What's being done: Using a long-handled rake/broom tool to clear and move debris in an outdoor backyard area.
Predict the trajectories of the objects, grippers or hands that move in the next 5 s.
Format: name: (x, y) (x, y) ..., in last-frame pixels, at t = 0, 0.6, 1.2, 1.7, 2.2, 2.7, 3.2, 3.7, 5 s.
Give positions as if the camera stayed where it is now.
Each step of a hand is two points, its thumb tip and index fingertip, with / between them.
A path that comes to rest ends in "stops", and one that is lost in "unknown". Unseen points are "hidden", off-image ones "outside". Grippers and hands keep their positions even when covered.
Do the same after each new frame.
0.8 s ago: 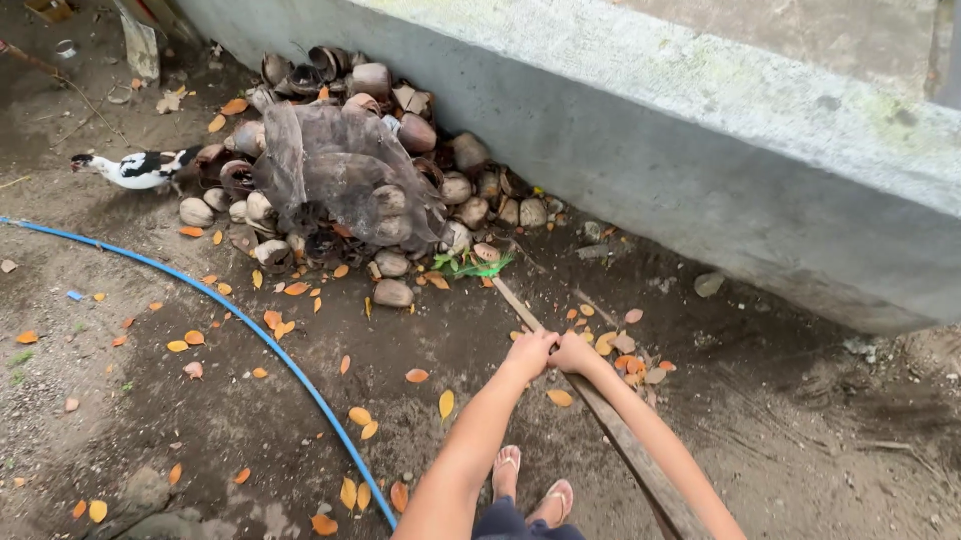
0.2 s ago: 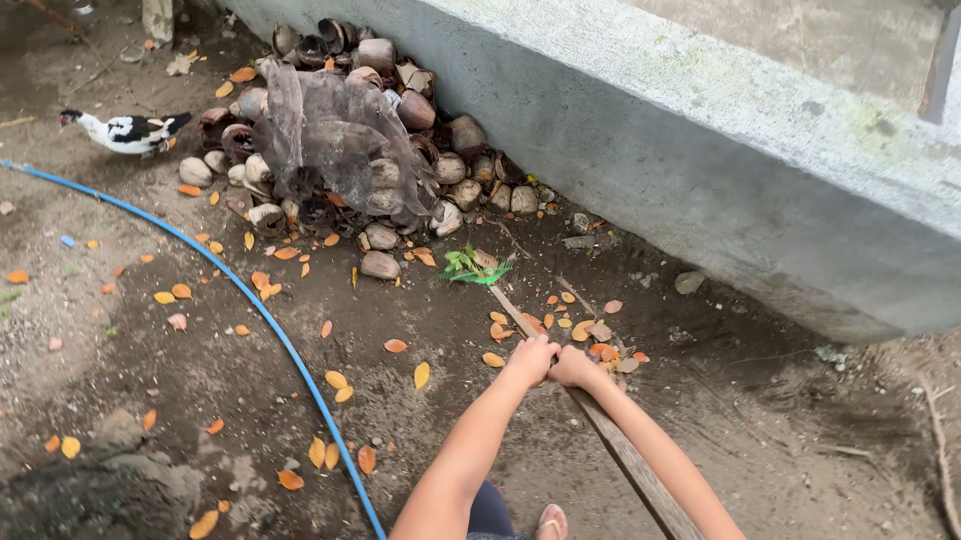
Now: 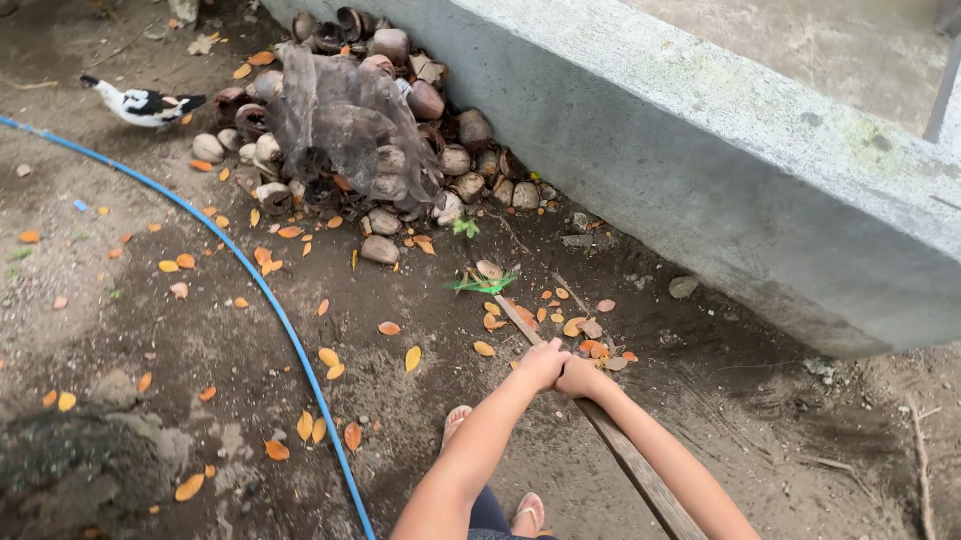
wooden-handled rake with green head: (583, 402) (563, 362) (524, 282) (554, 290) (616, 343) (616, 363) (610, 383) (660, 443) (736, 421)
small pile of orange fallen leaves: (574, 330) (574, 330) (574, 330) (574, 330) (574, 330) (574, 330) (574, 330) (557, 338) (591, 380)
left hand: (561, 370)/(567, 363) (528, 330)/(532, 322) (485, 254)/(488, 249) (527, 275)/(531, 264) (583, 331)/(581, 320) (578, 340)/(582, 331) (573, 366)/(575, 344) (620, 418)/(622, 399) (698, 387)/(708, 371)
right hand: (555, 383)/(556, 372) (530, 351)/(533, 335) (487, 269)/(492, 264) (526, 278)/(528, 281) (581, 338)/(583, 329) (578, 352)/(577, 343) (575, 374)/(575, 357) (623, 428)/(622, 410) (694, 395)/(695, 384)

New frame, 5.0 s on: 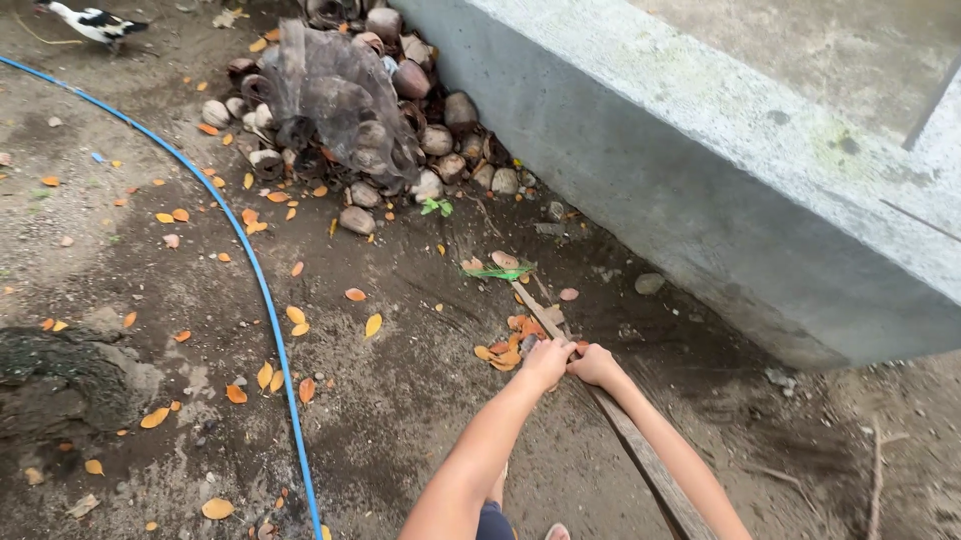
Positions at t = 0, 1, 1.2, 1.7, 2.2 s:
wooden-handled rake with green head: (598, 395) (646, 516) (603, 466) (496, 339) (512, 356)
left hand: (565, 357)/(577, 342) (600, 458)/(606, 456) (560, 405)/(569, 400) (458, 303)/(466, 287) (480, 328)/(494, 309)
right hand: (562, 365)/(571, 357) (600, 483)/(615, 467) (558, 430)/(571, 411) (458, 312)/(470, 306) (483, 330)/(494, 325)

